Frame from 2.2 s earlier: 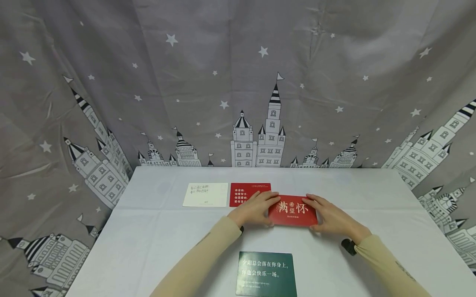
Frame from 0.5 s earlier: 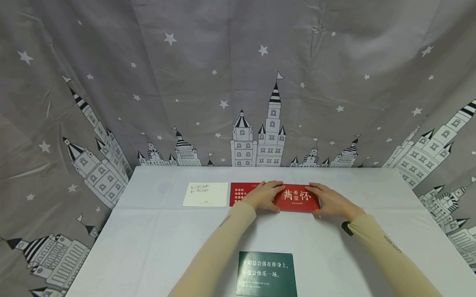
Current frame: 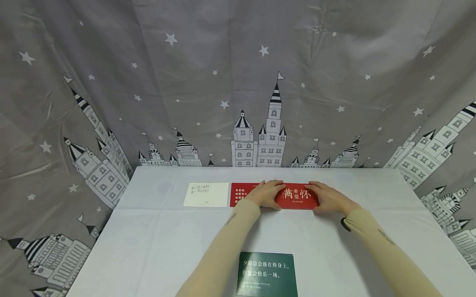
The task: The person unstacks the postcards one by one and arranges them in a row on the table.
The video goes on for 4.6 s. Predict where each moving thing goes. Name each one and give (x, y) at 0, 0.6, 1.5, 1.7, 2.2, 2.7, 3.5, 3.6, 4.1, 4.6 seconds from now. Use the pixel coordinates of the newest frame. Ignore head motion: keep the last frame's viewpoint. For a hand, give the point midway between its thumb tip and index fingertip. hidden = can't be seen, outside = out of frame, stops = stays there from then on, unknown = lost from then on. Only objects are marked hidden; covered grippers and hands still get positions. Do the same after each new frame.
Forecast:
right hand: (299, 197) (299, 195) (298, 196) (298, 197) (296, 198) (292, 204) (284, 220) (283, 223) (280, 237) (276, 257)

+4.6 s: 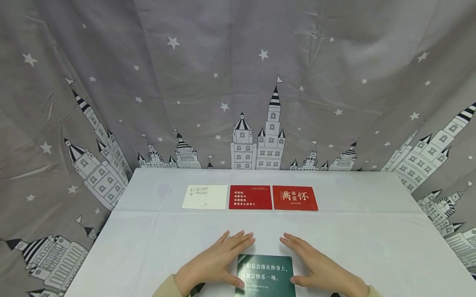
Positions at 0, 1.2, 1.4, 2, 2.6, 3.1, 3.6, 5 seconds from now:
green postcard: (266, 277) (266, 277) (266, 277) (265, 277) (260, 272) (254, 269) (247, 265) (223, 254)
left hand: (241, 261) (245, 279) (245, 278) (246, 281) (237, 273) (230, 268) (223, 264) (200, 256)
right hand: (275, 259) (270, 287) (270, 286) (270, 286) (264, 277) (259, 272) (251, 269) (230, 256)

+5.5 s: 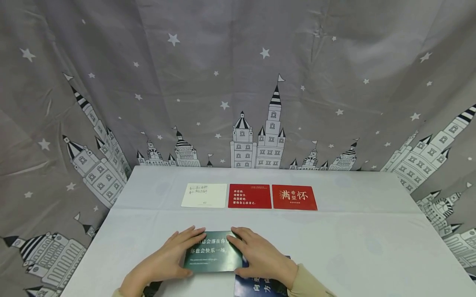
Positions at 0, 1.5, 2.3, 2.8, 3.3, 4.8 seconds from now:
green postcard: (213, 252) (185, 240) (174, 234) (171, 232) stops
left hand: (192, 252) (165, 240) (155, 235) (152, 232) (150, 231) (165, 228)
right hand: (221, 252) (194, 241) (182, 235) (179, 233) (177, 232) (189, 228)

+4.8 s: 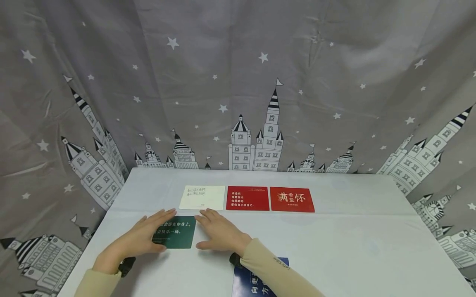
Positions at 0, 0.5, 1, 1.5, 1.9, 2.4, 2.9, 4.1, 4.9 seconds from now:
left hand: (163, 230) (175, 233) (187, 233) (195, 238) (203, 241) unknown
right hand: (187, 230) (202, 228) (216, 225) (228, 228) (235, 231) (247, 235) (256, 246) (263, 284) (263, 288)

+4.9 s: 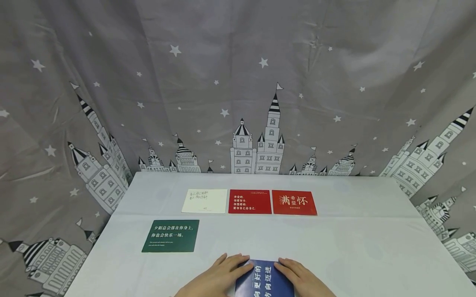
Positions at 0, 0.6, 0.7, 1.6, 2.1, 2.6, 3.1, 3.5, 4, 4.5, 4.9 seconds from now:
blue postcard: (264, 281) (261, 278) (259, 278) (246, 270) (240, 264) (234, 256) (230, 250) (227, 247) (224, 242) (223, 239) (222, 237)
left hand: (243, 290) (238, 285) (238, 283) (222, 271) (213, 266) (208, 259) (203, 252) (200, 248) (198, 244) (198, 241) (197, 239)
right hand: (265, 291) (264, 288) (263, 286) (252, 272) (246, 265) (241, 256) (236, 250) (233, 247) (230, 243) (229, 239) (227, 238)

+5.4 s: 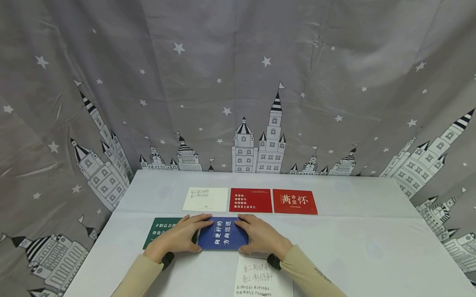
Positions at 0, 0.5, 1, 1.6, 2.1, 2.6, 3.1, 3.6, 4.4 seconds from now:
left hand: (199, 235) (200, 234) (200, 234) (200, 234) (201, 232) (204, 230) (215, 233) (221, 240) (232, 257)
right hand: (228, 234) (227, 232) (227, 232) (227, 232) (229, 231) (230, 231) (239, 232) (248, 238) (262, 254)

